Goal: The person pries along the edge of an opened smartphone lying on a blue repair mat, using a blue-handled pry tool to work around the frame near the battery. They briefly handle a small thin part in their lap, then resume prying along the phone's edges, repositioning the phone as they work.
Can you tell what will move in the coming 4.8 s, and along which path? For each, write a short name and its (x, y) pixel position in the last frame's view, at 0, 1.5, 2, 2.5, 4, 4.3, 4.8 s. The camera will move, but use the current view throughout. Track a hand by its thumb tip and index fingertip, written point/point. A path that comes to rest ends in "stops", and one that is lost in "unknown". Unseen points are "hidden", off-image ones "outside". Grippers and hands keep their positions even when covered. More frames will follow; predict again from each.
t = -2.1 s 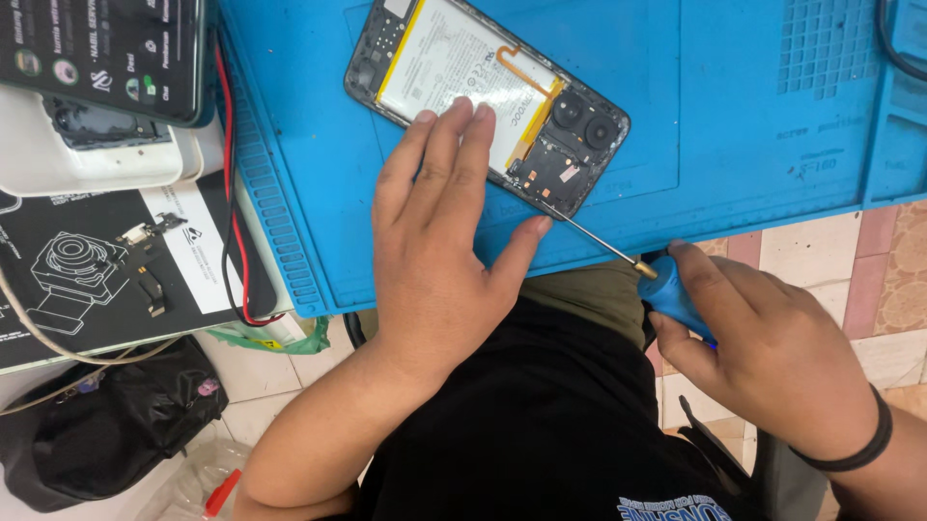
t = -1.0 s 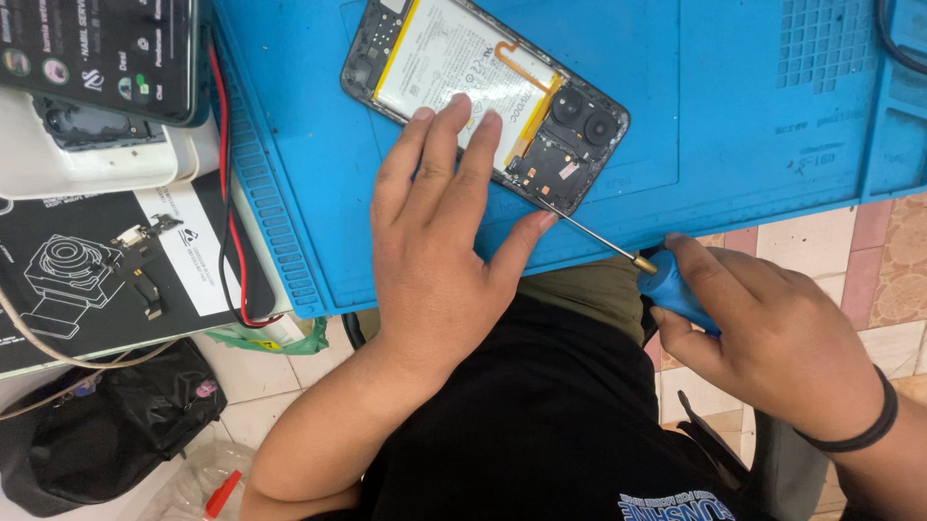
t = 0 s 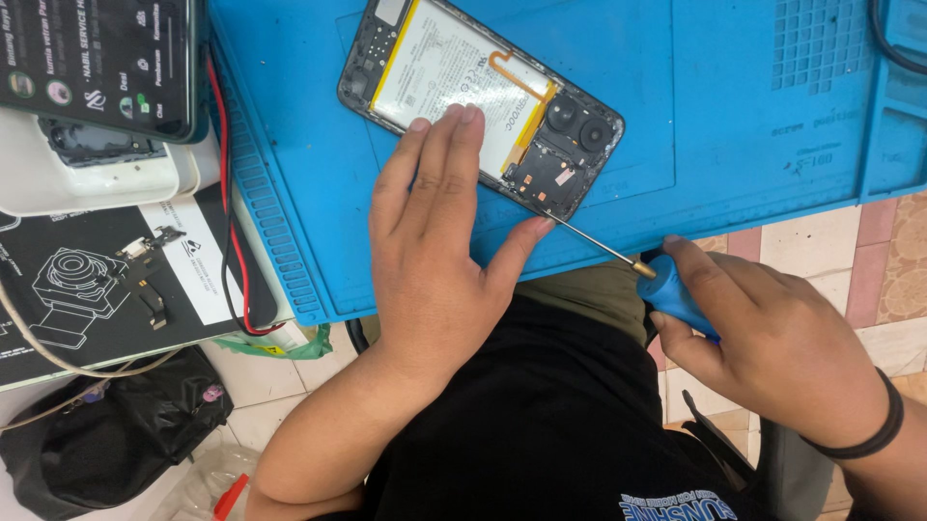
blue-handled tool with metal shaft: (662, 282) (656, 281) (650, 277) (653, 273) (645, 267) (634, 263) (624, 266)
right hand: (663, 327)/(675, 244) (656, 323)/(669, 243) (650, 318)/(667, 239) (660, 323)/(668, 238) (649, 315)/(656, 236) (636, 316)/(645, 239) (628, 305)/(640, 228)

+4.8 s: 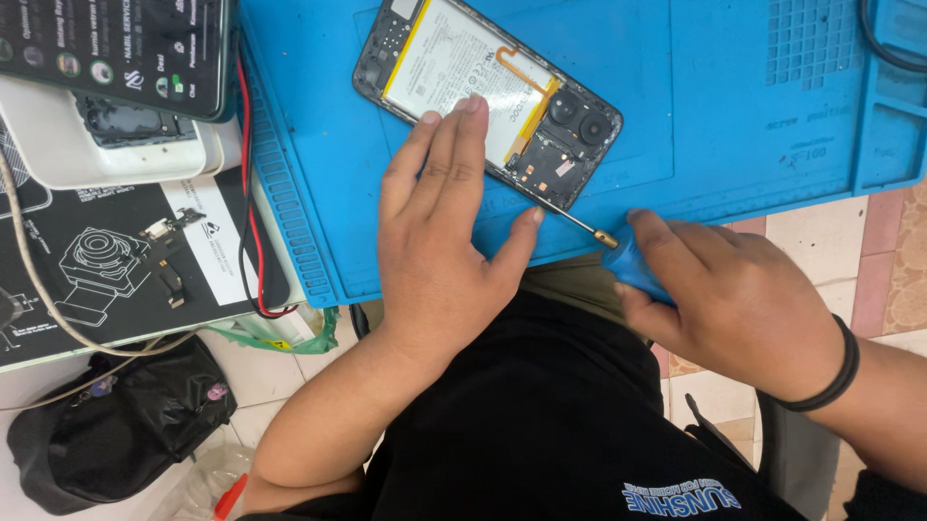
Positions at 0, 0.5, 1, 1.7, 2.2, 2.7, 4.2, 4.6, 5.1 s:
blue-handled tool with metal shaft: (624, 255) (642, 254) (650, 260) (648, 265) (605, 417) (594, 442) (574, 360) (565, 384) (579, 392)
left hand: (528, 214)/(471, 105) (535, 215)/(453, 95) (538, 213)/(455, 94) (541, 225)/(496, 120) (527, 426)/(505, 421) (488, 465)/(473, 467) (409, 357)/(409, 342) (487, 409)/(478, 409) (472, 425)/(467, 422)
right hand: (627, 293)/(639, 217) (642, 298)/(653, 213) (658, 305)/(668, 229) (655, 315)/(661, 239) (601, 445)/(587, 411) (596, 473)/(581, 435) (564, 381)/(550, 352) (560, 401)/(548, 374) (588, 408)/(577, 387)

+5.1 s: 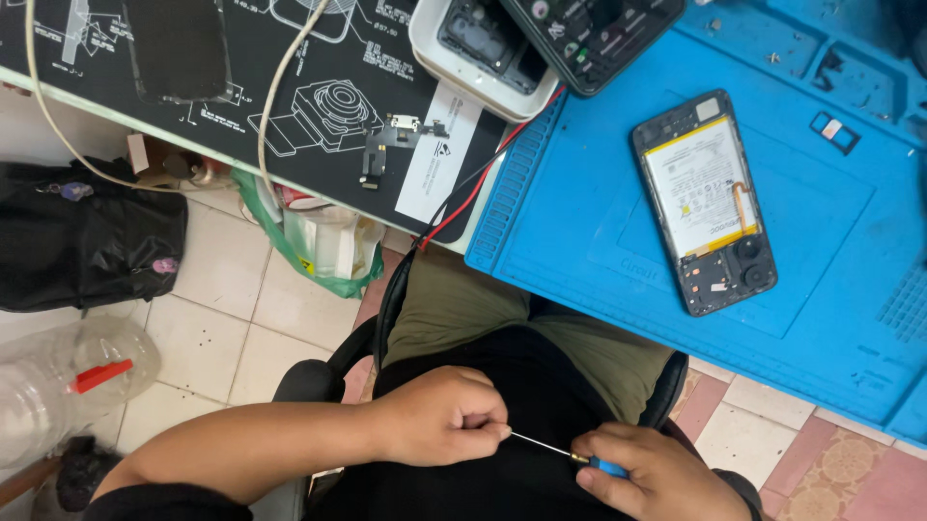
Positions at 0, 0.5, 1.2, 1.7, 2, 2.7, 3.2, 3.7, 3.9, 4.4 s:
blue-handled tool with metal shaft: (597, 463) (650, 426) (833, 444) (862, 356) (767, 332) (734, 358) (716, 350) (708, 346) stops
opened smartphone with exposed battery: (704, 203) (704, 203) (704, 203) (704, 203) (695, 202) (698, 176) stops
left hand: (501, 438)/(493, 432) (348, 246)/(345, 242) (408, 266)/(390, 286) (712, 367)/(711, 219) (696, 365)/(707, 225) (636, 298)/(645, 157) (618, 275)/(649, 153) stops
right hand: (585, 482)/(576, 459) (638, 441)/(625, 421) (811, 469)/(790, 388) (805, 384)/(847, 336) (731, 362)/(767, 306) (732, 401)/(755, 341) (717, 386)/(737, 330) (706, 382)/(723, 321) (707, 381)/(724, 319) (702, 373)/(724, 314)

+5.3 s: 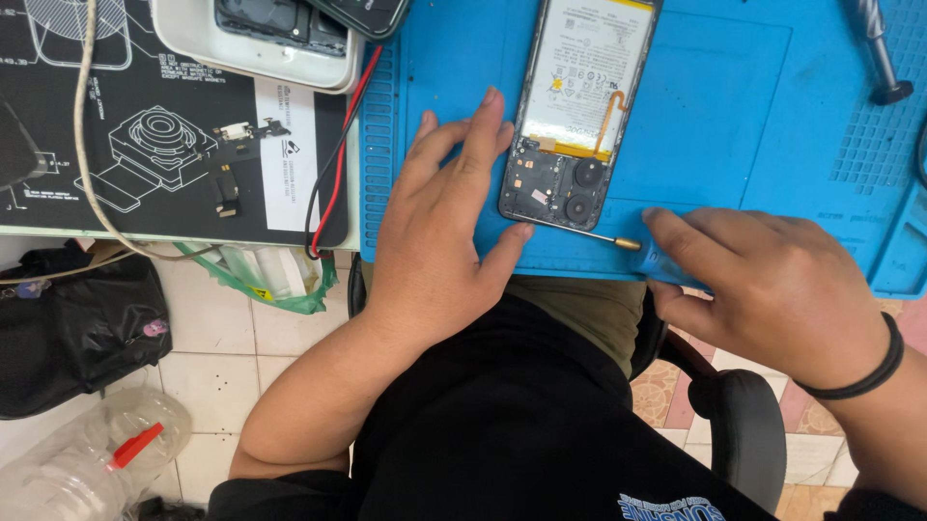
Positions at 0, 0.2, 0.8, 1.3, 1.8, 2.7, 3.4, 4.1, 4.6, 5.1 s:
right hand: (662, 287)/(653, 220) (665, 287)/(656, 222) (642, 298)/(647, 226) (658, 297)/(659, 228) (662, 302)/(660, 231) (651, 299)/(653, 233) (657, 298)/(655, 228) (658, 298)/(659, 230) (647, 299)/(648, 227) (663, 300)/(661, 228)

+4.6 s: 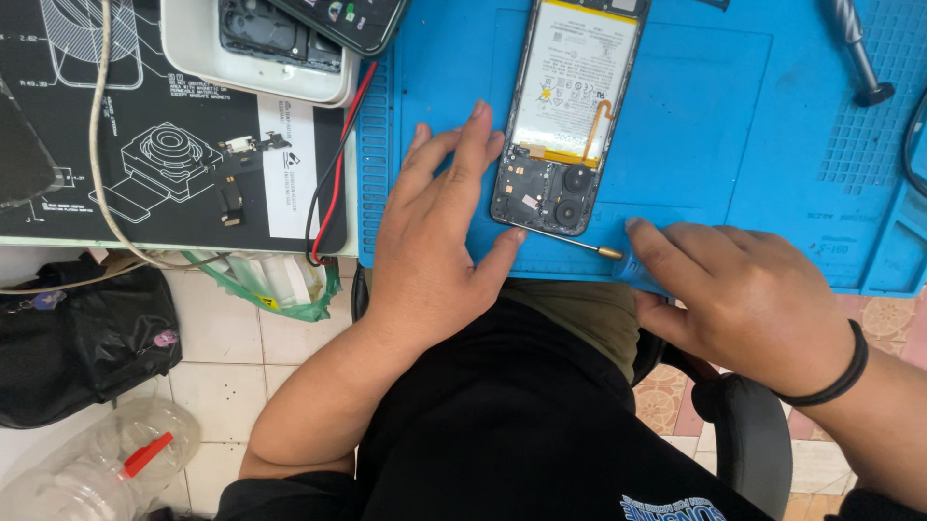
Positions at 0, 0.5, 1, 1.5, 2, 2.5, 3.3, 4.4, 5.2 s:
blue-handled tool with metal shaft: (630, 262) (646, 264) (636, 262) (635, 262) (637, 262) (635, 265) (661, 268) (673, 274) (665, 276)
right hand: (640, 301)/(638, 230) (655, 301)/(651, 231) (640, 296)/(643, 230) (638, 299)/(644, 229) (643, 301)/(644, 229) (643, 303)/(644, 236) (670, 302)/(670, 237) (679, 313)/(684, 244) (670, 311)/(670, 244)

